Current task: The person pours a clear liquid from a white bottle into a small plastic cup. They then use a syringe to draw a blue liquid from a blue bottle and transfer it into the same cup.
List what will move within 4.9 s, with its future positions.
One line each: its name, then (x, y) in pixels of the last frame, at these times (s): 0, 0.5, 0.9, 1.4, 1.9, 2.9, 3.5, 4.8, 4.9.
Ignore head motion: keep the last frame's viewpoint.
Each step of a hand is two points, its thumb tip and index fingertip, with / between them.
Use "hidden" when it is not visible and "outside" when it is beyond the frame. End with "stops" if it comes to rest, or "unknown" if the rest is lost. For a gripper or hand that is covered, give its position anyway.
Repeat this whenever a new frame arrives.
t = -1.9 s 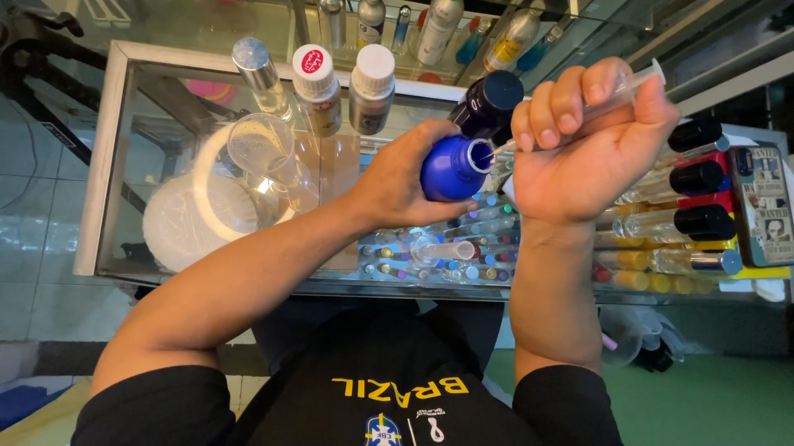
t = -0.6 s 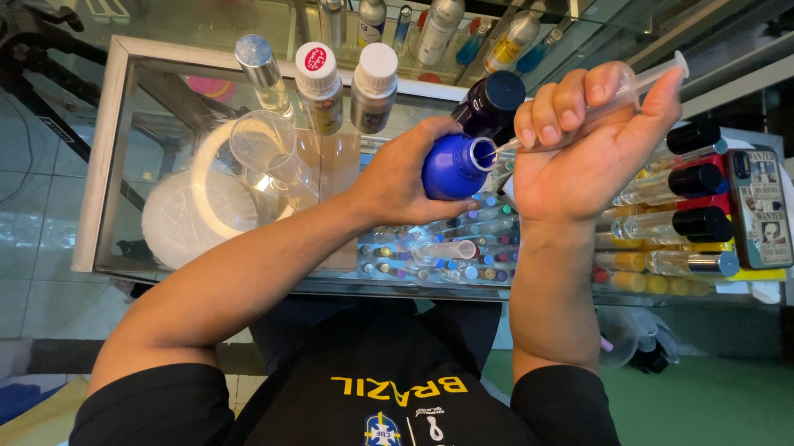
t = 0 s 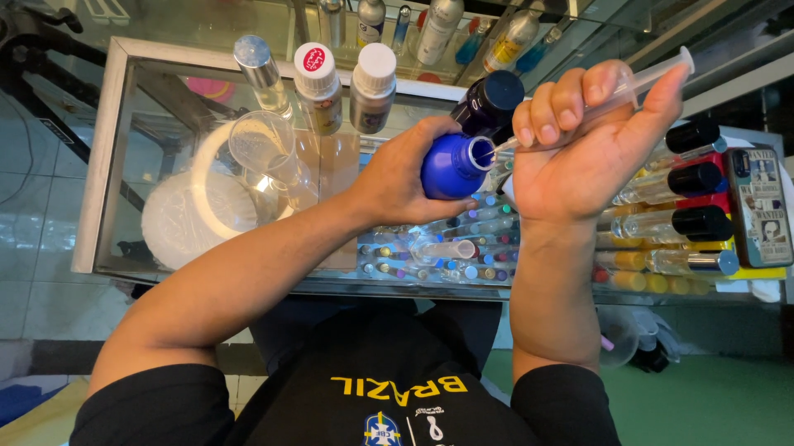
blue bottle: (454, 166) (455, 165) (454, 166) (455, 167) (454, 166) (452, 159) (450, 145) (459, 137) (459, 137)
clear syringe with long needle: (597, 104) (600, 104) (602, 104) (604, 103) (607, 102) (666, 83) (684, 81) (710, 91) (689, 110)
left hand: (471, 209)/(459, 130) (472, 209)/(459, 129) (472, 209)/(459, 130) (471, 208)/(458, 130) (471, 208)/(457, 129) (469, 205)/(458, 125) (472, 188)/(458, 109) (451, 278)/(457, 214) (456, 280)/(463, 215)
right hand: (682, 80)/(588, 108) (692, 80)/(590, 109) (698, 80)/(590, 110) (704, 82)/(589, 111) (703, 81)/(589, 109) (644, 100)/(658, 61) (672, 103)/(710, 48) (723, 97)/(742, 66) (710, 113)/(720, 85)

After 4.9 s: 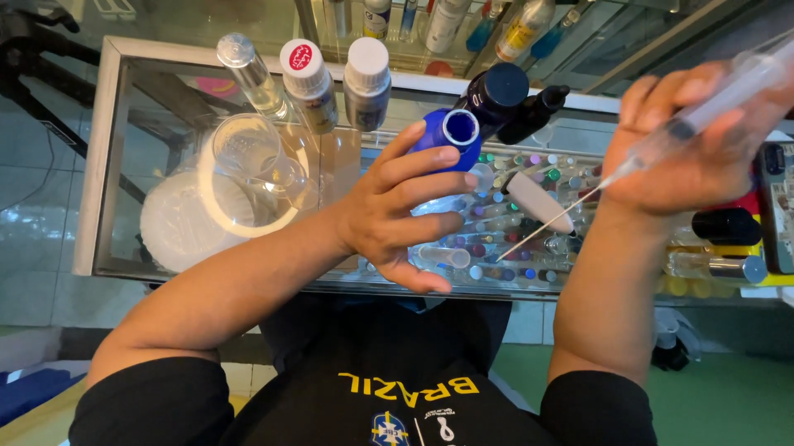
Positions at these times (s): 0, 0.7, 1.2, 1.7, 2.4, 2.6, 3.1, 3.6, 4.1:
clear syringe with long needle: (710, 109) (671, 112) (671, 100) (663, 100) stops
narrow plastic measuring cylinder: (440, 256) (441, 243) (438, 215) (439, 206) stops
left hand: (446, 293)/(456, 223) (466, 251)/(453, 226) (464, 220)/(452, 198) (466, 214)/(454, 194) stops
right hand: (734, 112)/(746, 80) (704, 111)/(722, 77) (706, 101)/(730, 64) (701, 127)/(734, 92) (696, 126)/(736, 90) (699, 130)/(744, 93) (692, 134)/(741, 99) (691, 123)/(746, 85) (690, 124)/(751, 85)

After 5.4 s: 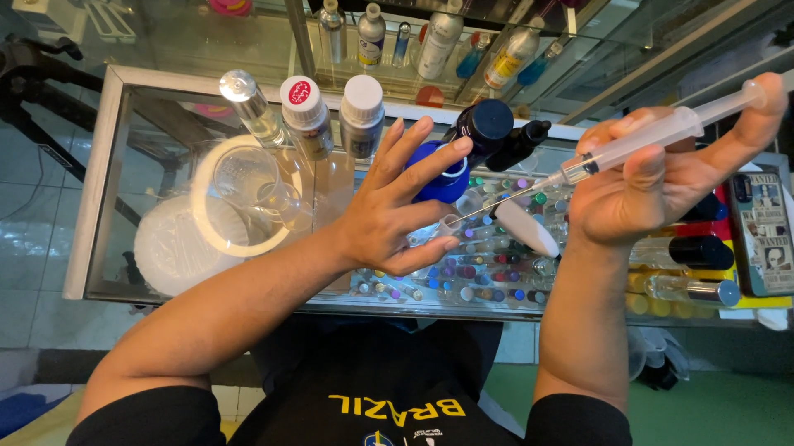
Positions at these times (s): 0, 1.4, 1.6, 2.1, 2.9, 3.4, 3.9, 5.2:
clear syringe with long needle: (634, 145) (633, 142) (633, 143) (633, 143) (631, 144) (635, 146) (711, 210) (546, 220)
narrow plastic measuring cylinder: (433, 230) (434, 232) (434, 232) (434, 234) (434, 234) (435, 235) (429, 249) (435, 257)
left hand: (456, 239)/(448, 219) (457, 242)/(448, 222) (457, 242)/(448, 222) (459, 242)/(448, 224) (459, 242)/(447, 224) (460, 244)/(445, 226) (455, 259)/(448, 234) (452, 266)/(457, 246)
right hand: (654, 157)/(721, 120) (646, 152)/(729, 111) (647, 151)/(732, 109) (646, 149)/(737, 106) (655, 158)/(729, 120) (698, 179)/(706, 144) (682, 213)/(680, 199) (435, 256)/(436, 256)

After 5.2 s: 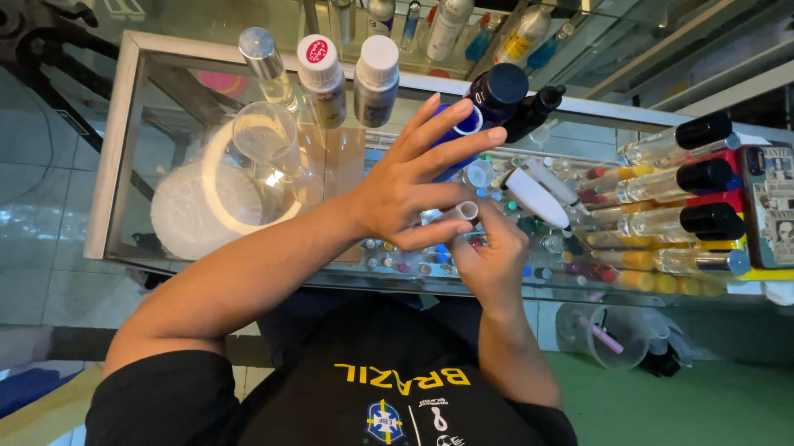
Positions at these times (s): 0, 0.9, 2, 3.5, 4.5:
narrow plastic measuring cylinder: (450, 217) (508, 201) (524, 147) (515, 134) (521, 132)
small clear plastic cup: (268, 139) (282, 137) (418, 156) (427, 155) (432, 154)
left hand: (468, 221)/(472, 205) (331, 153)/(243, 123) (434, 175)/(425, 123) (438, 168)/(422, 107) (441, 175)/(421, 108)
right hand: (450, 218)/(450, 218) (497, 193)/(503, 200) (506, 140)/(514, 118) (484, 138)/(501, 126) (498, 133)/(513, 127)

